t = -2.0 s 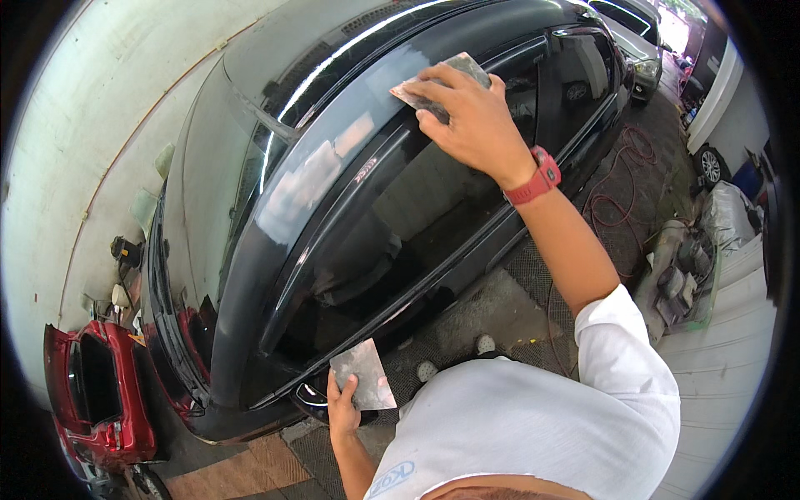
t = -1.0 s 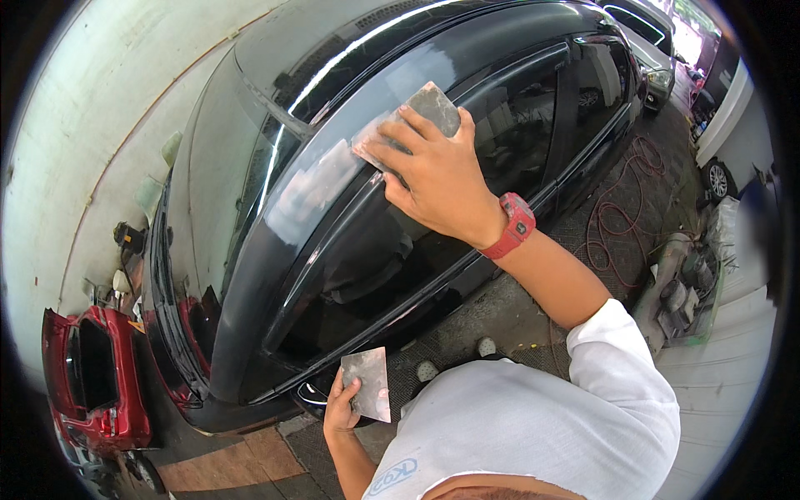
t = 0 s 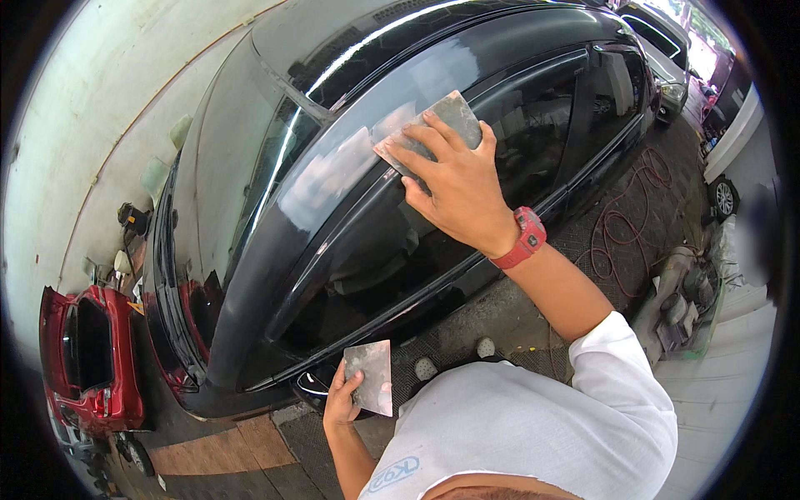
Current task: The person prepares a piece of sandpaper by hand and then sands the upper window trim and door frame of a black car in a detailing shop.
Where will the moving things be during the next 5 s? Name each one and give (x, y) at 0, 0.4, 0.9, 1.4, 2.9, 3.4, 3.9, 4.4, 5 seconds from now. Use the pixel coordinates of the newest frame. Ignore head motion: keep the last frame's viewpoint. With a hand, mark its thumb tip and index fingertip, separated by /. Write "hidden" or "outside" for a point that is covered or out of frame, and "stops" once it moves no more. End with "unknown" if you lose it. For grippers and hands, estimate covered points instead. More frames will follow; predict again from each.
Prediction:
metal putty spreader: (429, 137) (522, 107) (493, 90) (504, 112) (483, 269) (424, 285) (561, 152) outside (317, 67)
metal putty spreader: (369, 377) (367, 376) (365, 376) (368, 379) (342, 318) (319, 302) (288, 336) (393, 369) (409, 376)
left hand: (362, 374)/(359, 350) (360, 373)/(357, 350) (358, 373)/(354, 349) (360, 374)/(357, 349) (325, 327)/(312, 305) (305, 316)/(294, 297) (271, 353)/(259, 343) (388, 391)/(370, 389) (409, 392)/(397, 393)
right hand: (414, 177)/(395, 146) (502, 126)/(499, 95) (476, 114)/(467, 88) (505, 144)/(498, 93) (484, 291)/(475, 251) (420, 334)/(394, 316) (630, 171)/(571, 122) outside (351, 53)/(337, 50)

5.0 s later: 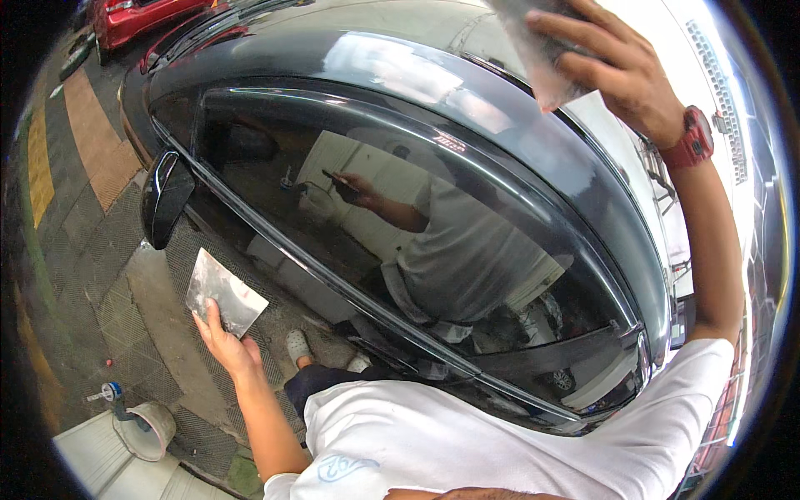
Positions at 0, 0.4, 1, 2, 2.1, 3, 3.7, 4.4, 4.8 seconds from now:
metal putty spreader: (550, 47) (451, 53) (471, 58) (458, 63) (461, 62) (496, 63) (475, 87) (481, 26) (427, 40)
left hand: (206, 302)/(201, 289) (207, 316)/(205, 310) (210, 312)/(206, 306) (207, 311)/(205, 311) (207, 311)/(205, 312) (208, 314)/(205, 314) (207, 312)/(205, 312) (206, 311)/(204, 310) (207, 316)/(205, 321)
right hand: (577, 78)/(574, 63) (501, 73)/(480, 79) (521, 81)/(503, 88) (512, 94)/(497, 101) (513, 94)/(498, 101) (539, 97)/(524, 98) (530, 134)/(516, 129) (523, 61)/(503, 58) (477, 66)/(449, 71)

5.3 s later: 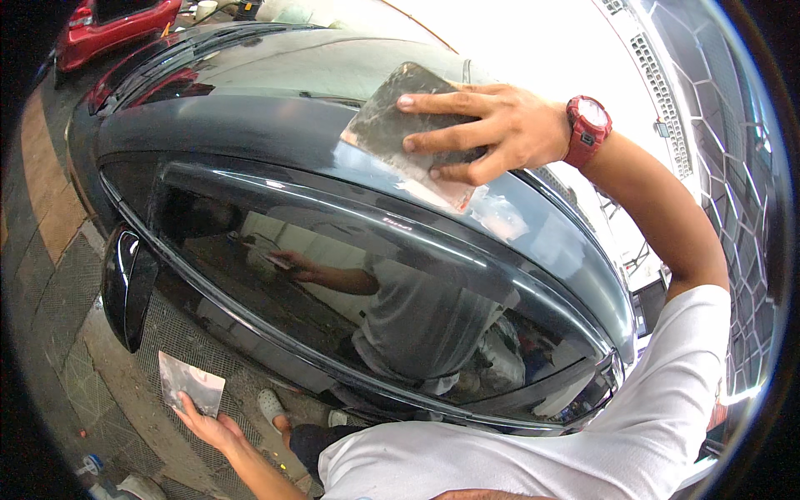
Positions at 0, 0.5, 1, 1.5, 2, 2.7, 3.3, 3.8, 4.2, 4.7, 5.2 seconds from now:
metal putty spreader: (416, 134) (411, 143) (425, 143) (475, 106) (397, 127) (446, 101) (445, 108) (557, 395) (483, 440) outside (441, 497)
metal putty spreader: (190, 386) (191, 384) (190, 385) (190, 385) (190, 385) (190, 380) (186, 382) (363, 402) (416, 441) (388, 459) (399, 469)
left hand: (177, 395)/(172, 389) (177, 393)/(173, 391) (176, 393)/(172, 391) (176, 391)/(172, 392) (176, 392)/(173, 395) (175, 390)/(171, 387) (174, 393)/(167, 382) (352, 401)/(343, 365) (417, 440)/(407, 412) (384, 461)/(376, 441) (397, 470)/(389, 449)
right hand: (468, 155)/(450, 164) (471, 192)/(453, 181) (480, 191)/(471, 180) (511, 142)/(492, 143) (451, 173)/(437, 165) (499, 141)/(462, 142) (479, 177)/(457, 157) (576, 384)/(568, 329) (481, 449)/(490, 436) outside outside/(439, 484)

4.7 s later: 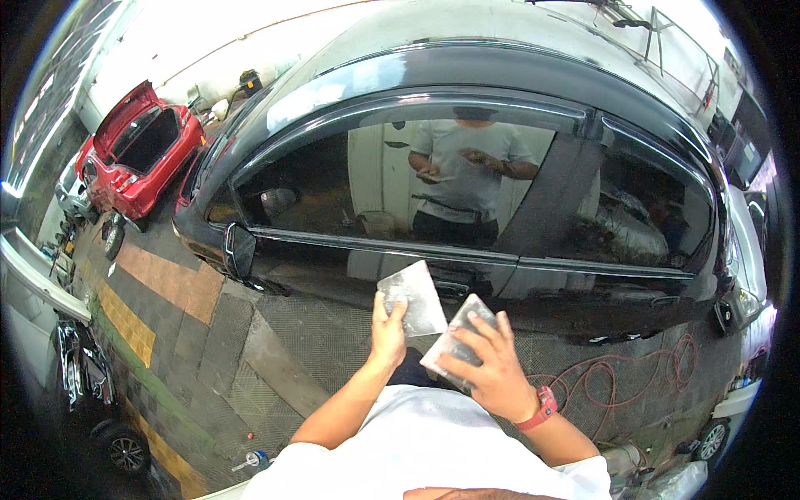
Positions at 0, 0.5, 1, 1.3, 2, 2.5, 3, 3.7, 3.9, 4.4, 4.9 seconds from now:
metal putty spreader: (462, 343) (461, 333) (434, 222) (359, 92) (370, 77) (336, 140) (362, 105) (361, 91) (354, 95) (373, 100) (378, 197)
metal putty spreader: (412, 300) (419, 306) (301, 259) (287, 255) (284, 193) (284, 142) (263, 149) (268, 151) (268, 151) (270, 150) (302, 192)
left hand: (403, 299)/(398, 284) (410, 303)/(407, 288) (287, 257)/(290, 246) (274, 249)/(282, 241) (267, 187)/(276, 178) (268, 143)/(272, 134) (246, 146)/(252, 139) (251, 147)/(257, 140) (251, 148)/(257, 140) (253, 147)/(259, 139) (288, 188)/(296, 175)
right hand: (475, 369)/(439, 359) (454, 351)/(453, 315) (488, 212)/(449, 193) (358, 131)/(334, 106) (367, 114)/(348, 100) (315, 175)/(307, 153) (344, 130)/(341, 107) (343, 114)/(343, 91) (336, 119)/(336, 97) (358, 115)/(364, 92) (399, 215)/(395, 185)

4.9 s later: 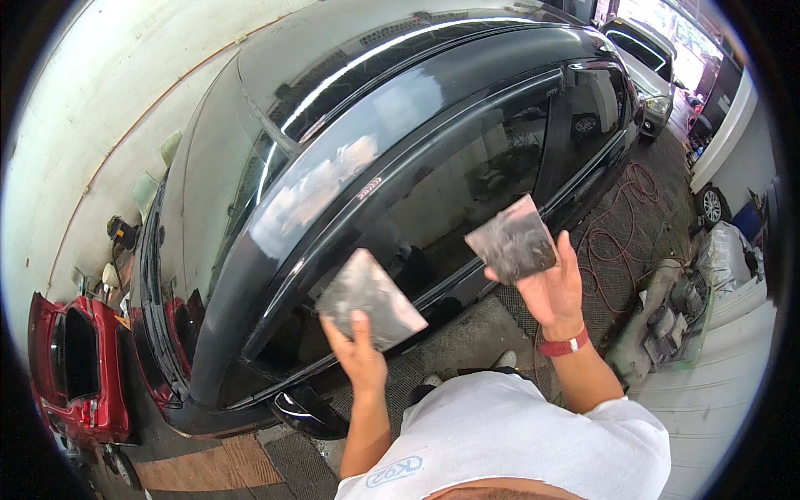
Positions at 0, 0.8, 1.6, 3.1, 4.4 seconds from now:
metal putty spreader: (512, 240) (590, 282) (668, 263) (685, 181) (655, 89)
metal putty spreader: (369, 302) (556, 273) (648, 253) (667, 154) (655, 85)
left hand: (356, 311)/(333, 292) (553, 271)/(536, 258) (651, 243)/(648, 241) (669, 152)/(663, 153) (657, 88)/(653, 83)
right hand: (560, 238)/(522, 218) (591, 306)/(587, 280) (673, 258)/(669, 252) (688, 180)/(687, 181) (656, 87)/(653, 88)

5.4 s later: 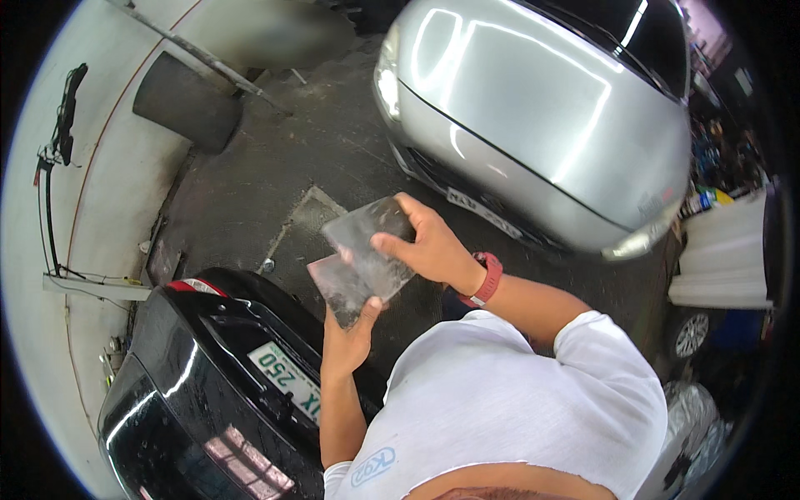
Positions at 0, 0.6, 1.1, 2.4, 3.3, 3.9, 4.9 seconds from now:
metal putty spreader: (372, 244) (321, 87) (259, 62) outside outside (246, 0) (224, 3)
metal putty spreader: (345, 287) (282, 125) (248, 69) (252, 14) (243, 10) (231, 14) (206, 28)
left hand: (376, 302)/(360, 276) (291, 127)/(283, 128) (259, 70)/(246, 70) (248, 13)/(251, 15) (240, 8)/(240, 12) (229, 13)/(229, 16) (202, 27)/(205, 30)
right hand: (373, 249)/(376, 226) (320, 77)/(321, 80) (256, 52)/(254, 64) outside outside outside/(245, 3) (225, 3)/outside

